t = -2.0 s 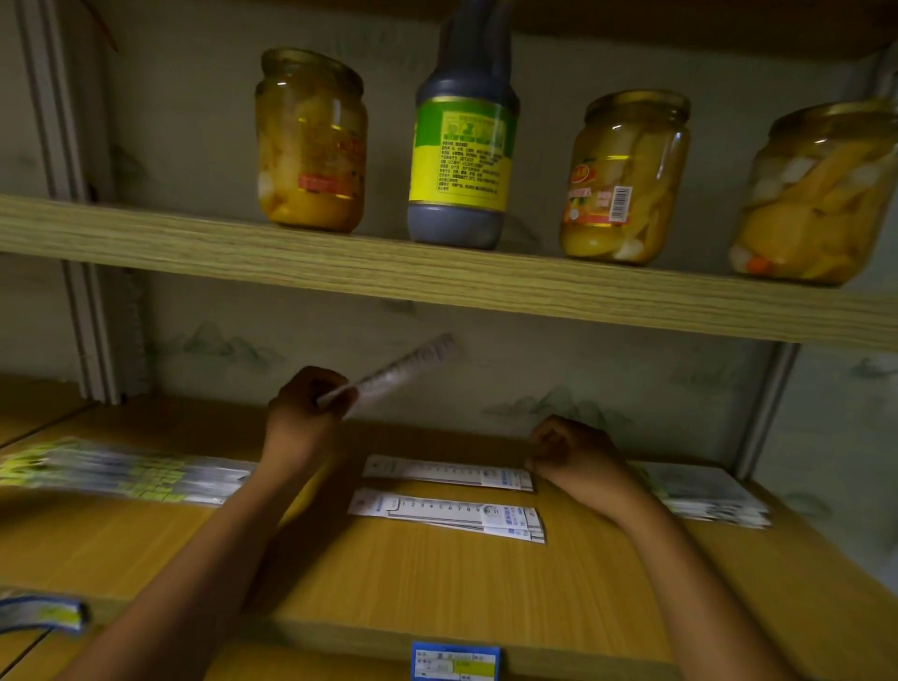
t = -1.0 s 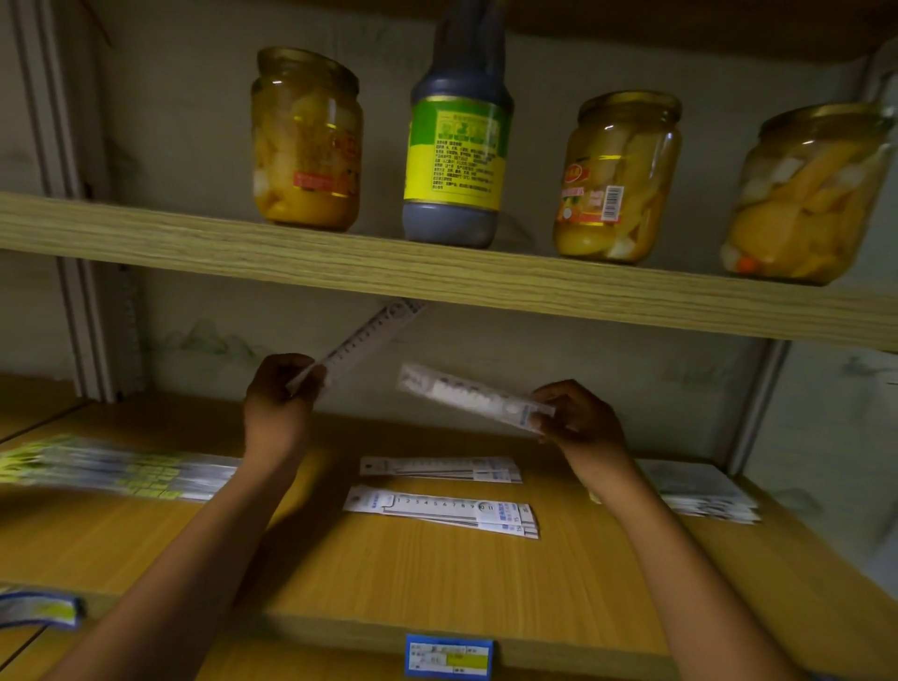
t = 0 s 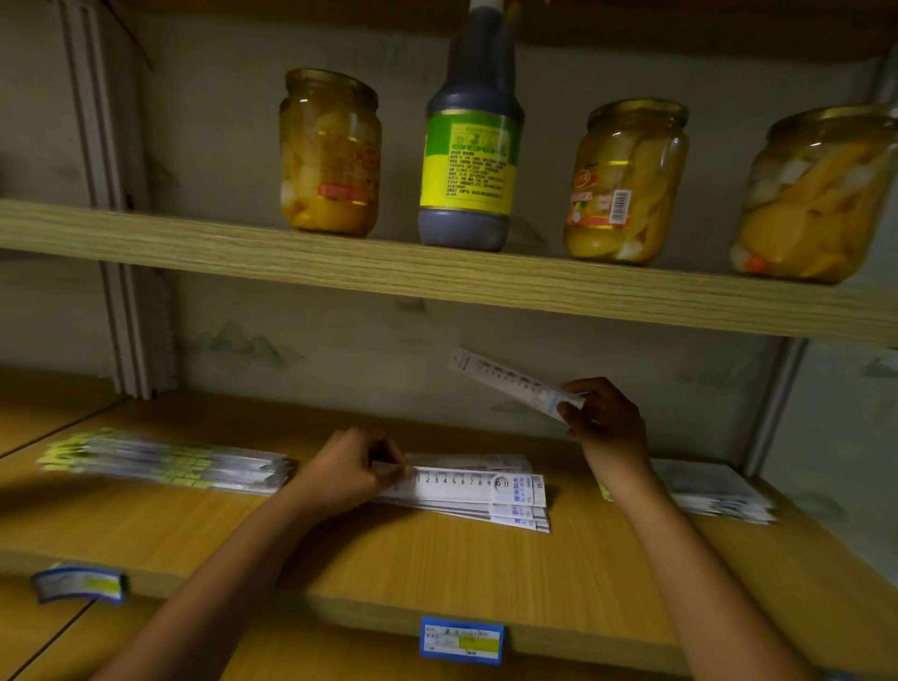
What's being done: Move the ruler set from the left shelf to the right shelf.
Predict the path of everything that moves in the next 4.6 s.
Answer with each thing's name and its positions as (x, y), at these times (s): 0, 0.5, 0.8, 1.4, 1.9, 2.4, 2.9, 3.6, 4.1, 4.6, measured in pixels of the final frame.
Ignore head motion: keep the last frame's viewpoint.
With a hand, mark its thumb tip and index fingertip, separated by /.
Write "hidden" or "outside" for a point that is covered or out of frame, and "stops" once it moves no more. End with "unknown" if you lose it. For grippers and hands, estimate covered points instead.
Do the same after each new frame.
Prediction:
white packaged ruler: (519, 385) (513, 389) (503, 401) (456, 470) (453, 490) stops
white packaged ruler: (452, 462) (452, 462) (452, 462) (452, 462) (452, 462) (452, 462) (454, 453) (393, 365) (381, 354) (413, 364)
white packaged ruler: hidden hidden hidden hidden hidden hidden hidden (454, 466) (461, 455) (494, 399)
left hand: (411, 470)/(404, 470) (413, 482)/(407, 480) (383, 439)/(382, 429) (358, 425)/(351, 414) (361, 424)/(354, 410) (401, 453)/(393, 448) (423, 460)/(413, 437) (362, 392)/(355, 387) (352, 382)/(344, 379) (365, 379)/(363, 382)
right hand: (563, 408)/(568, 394) (560, 406)/(565, 393) (551, 415)/(553, 401) (514, 453)/(520, 451) (503, 490)/(508, 486) (542, 451)/(536, 440) (548, 446)/(541, 439) (520, 463)/(519, 443) (516, 471)/(524, 453) (550, 410)/(551, 396)

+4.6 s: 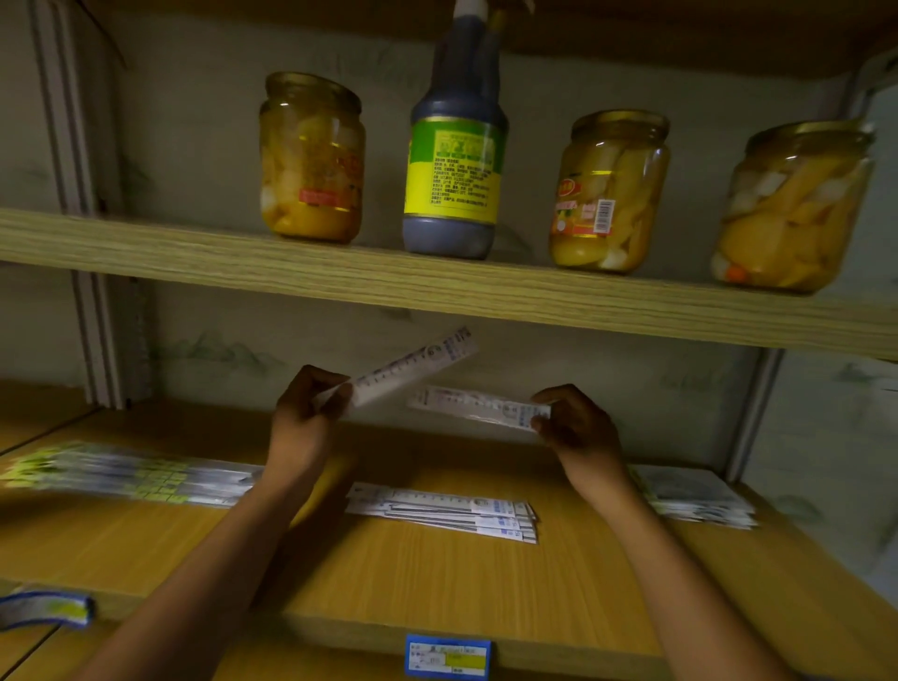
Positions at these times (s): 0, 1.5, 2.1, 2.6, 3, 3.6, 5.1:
white packaged ruler: (397, 372) (434, 498) hidden hidden hidden hidden hidden
white packaged ruler: (480, 407) (487, 415) (434, 476) (427, 493) stops
ruler set in yellow and clear packet: (673, 483) (673, 483) (673, 483) (673, 483) (673, 483) (673, 483) (653, 412)
left hand: (348, 388)/(346, 392) (369, 451)/(363, 439) (343, 438)/(338, 425) (354, 440)/(351, 425) (367, 447)/(365, 431) (459, 447)/(457, 431) (574, 402)/(574, 394)
right hand: (535, 417)/(537, 404) (537, 421)/(539, 404) (495, 465)/(505, 459) (486, 494)/(488, 483) (522, 461)/(518, 439) (620, 474)/(614, 447) (756, 497)/(741, 481)

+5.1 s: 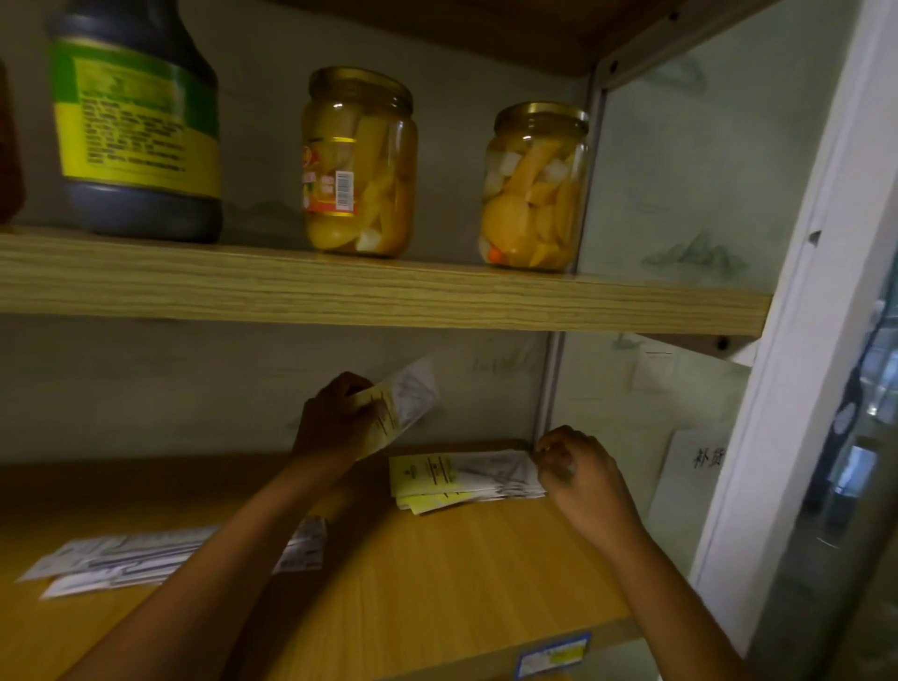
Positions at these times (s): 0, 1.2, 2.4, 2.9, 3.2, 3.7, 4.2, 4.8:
ruler set in yellow and clear packet: (386, 409) (399, 393) (494, 553) (431, 597) stops
ruler set in yellow and clear packet: (464, 472) (471, 457) (553, 408) (547, 422) (529, 460) (488, 544) (465, 555) (491, 547)
left hand: (374, 398)/(375, 390) (357, 395)/(364, 385) (442, 534)/(451, 500) (470, 548)/(458, 522) (410, 519)/(414, 487) (399, 497)/(408, 470) (382, 492)/(399, 468) (396, 473)/(404, 452)
right hand: (545, 465)/(535, 451) (507, 482)/(515, 440) (605, 425)/(613, 388) (602, 434)/(608, 396) (585, 459)/(586, 434) (542, 524)/(535, 505) (516, 540)/(505, 520) (533, 532)/(527, 516)

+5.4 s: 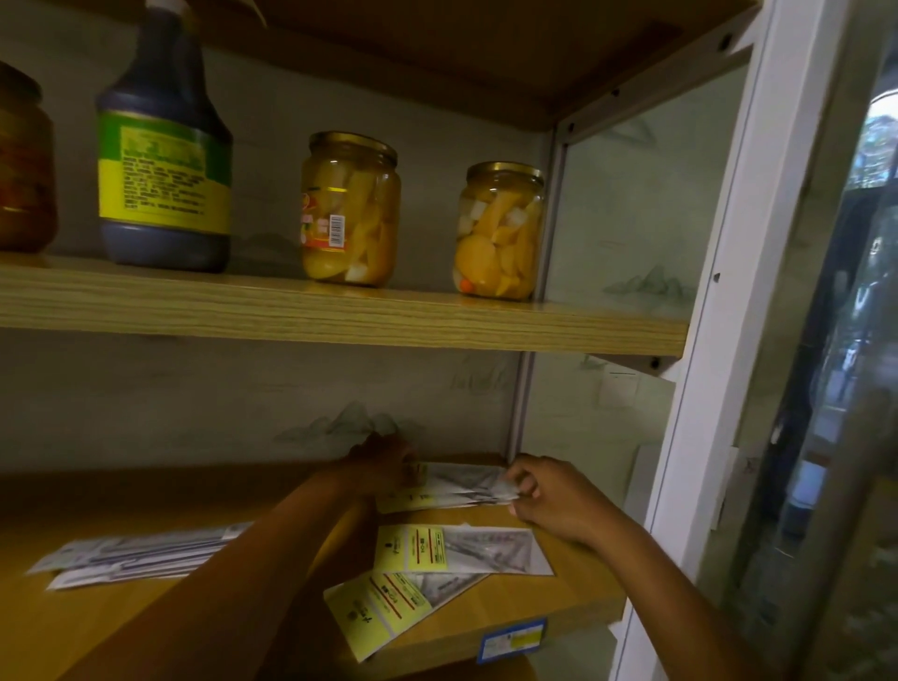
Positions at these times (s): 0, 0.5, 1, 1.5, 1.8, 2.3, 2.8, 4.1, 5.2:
ruler set in yellow and clear packet: (442, 480) (431, 469) (387, 426) (374, 433) (375, 431) (378, 421) (439, 515) (452, 549) hidden
ruler set in yellow and clear packet: hidden hidden (451, 483) (449, 475) (452, 470) (463, 461) (507, 431) (478, 494) (445, 548)
left hand: (424, 475)/(406, 467) (423, 464)/(411, 452) (366, 414)/(364, 414) (350, 421)/(348, 420) (352, 420)/(351, 418) (340, 414)/(347, 411) (414, 493)/(407, 503) (390, 475)/(387, 442) (405, 482)/(396, 473)
right hand: (512, 506)/(505, 479) (524, 490)/(516, 469) (489, 484)/(496, 460) (482, 492)/(488, 452) (483, 502)/(496, 461) (501, 469)/(499, 439) (546, 434)/(548, 410) (523, 480)/(518, 463) (504, 505)/(498, 483)

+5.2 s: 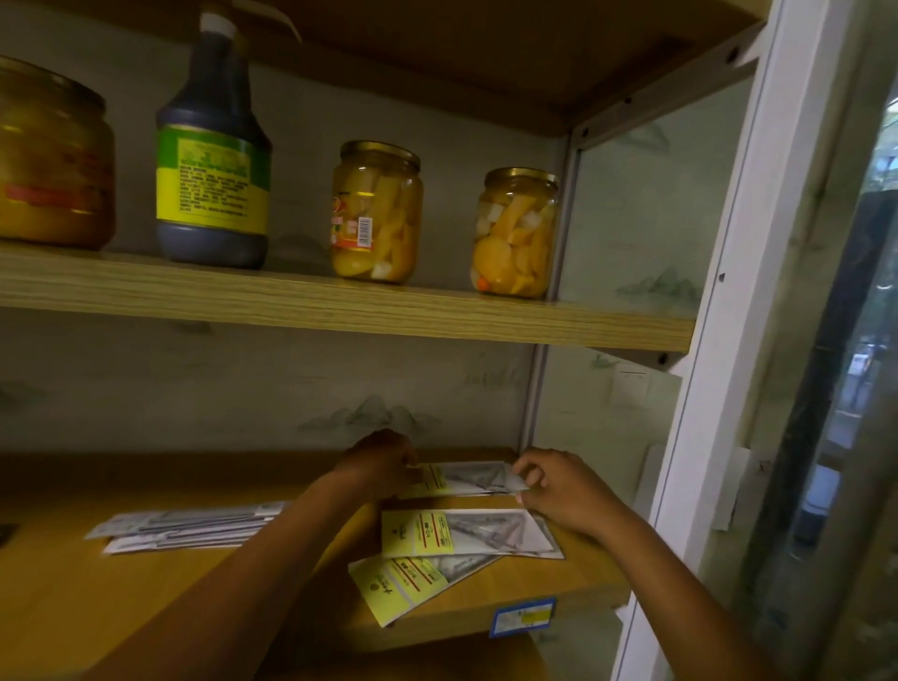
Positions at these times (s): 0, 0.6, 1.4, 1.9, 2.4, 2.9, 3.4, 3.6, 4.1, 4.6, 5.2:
ruler set in yellow and clear packet: (457, 477) (454, 476) (423, 421) (377, 416) (395, 416) (438, 439) (455, 529) (456, 527) (452, 527) hidden hidden
ruler set in yellow and clear packet: hidden hidden (457, 480) (457, 474) (465, 465) (520, 431) (534, 429) (533, 431) (514, 455) (465, 522) (458, 529)
left hand: (422, 470)/(413, 462) (436, 484)/(420, 452) (395, 412)/(392, 402) (340, 415)/(338, 405) (359, 414)/(358, 404) (399, 432)/(401, 422) (439, 514)/(430, 507) (437, 526)/(432, 499) (392, 484)/(397, 458) (387, 463)/(391, 440) (404, 470)/(406, 449)
right hand: (516, 493)/(511, 472) (526, 478)/(521, 459) (521, 481)/(517, 461) (485, 477)/(491, 445) (488, 480)/(501, 445) (540, 432)/(544, 408) (561, 434)/(569, 402) (561, 435)/(570, 404) (549, 451)/(553, 428) (510, 507)/(503, 484) (508, 497)/(504, 474)

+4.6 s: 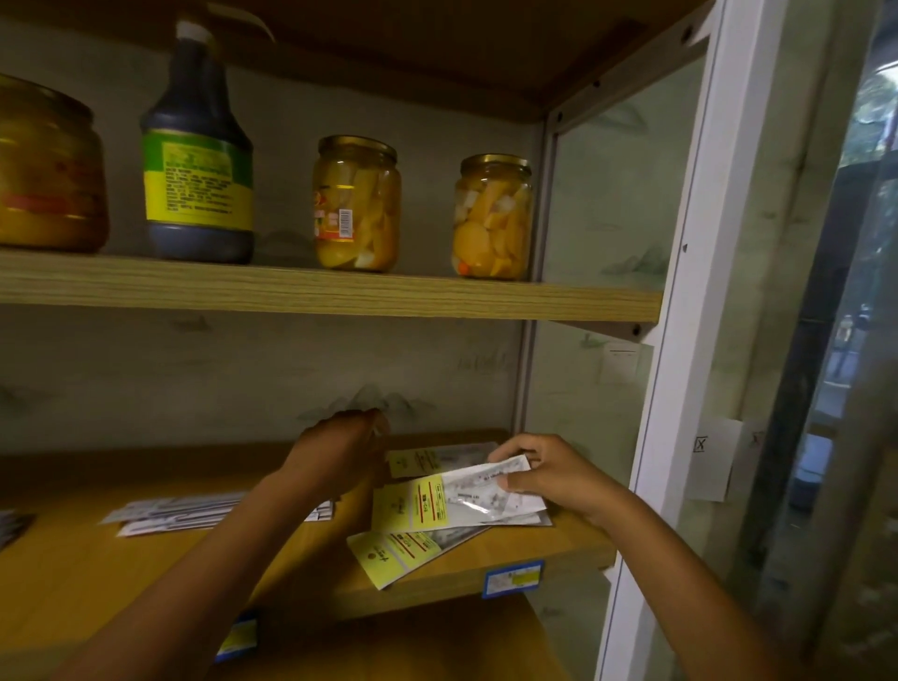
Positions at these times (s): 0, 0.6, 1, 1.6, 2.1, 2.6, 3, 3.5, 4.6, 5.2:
ruler set in yellow and clear packet: (445, 459) (445, 459) (446, 455) (447, 451) (402, 400) (343, 381) (349, 381) (428, 443) (453, 499) hidden
ruler set in yellow and clear packet: hidden hidden hidden hidden (448, 460) (444, 454) (458, 433) (496, 399) (501, 421) (455, 494)
left hand: (381, 445)/(384, 424) (399, 452)/(400, 432) (423, 463)/(406, 457) (426, 468)/(418, 438) (373, 394)/(377, 384) (306, 384)/(306, 378) (310, 389)/(317, 385) (387, 418)/(385, 422) (405, 464)/(398, 447) (372, 454)/(365, 425)
right hand: (499, 480)/(492, 460) (498, 472)/(494, 451) (504, 458)/(499, 436) (514, 451)/(506, 427) (501, 456)/(497, 432) (472, 464)/(481, 431) (490, 444)/(490, 417) (528, 406)/(530, 378) (541, 417)/(540, 391) (498, 469)/(490, 455)

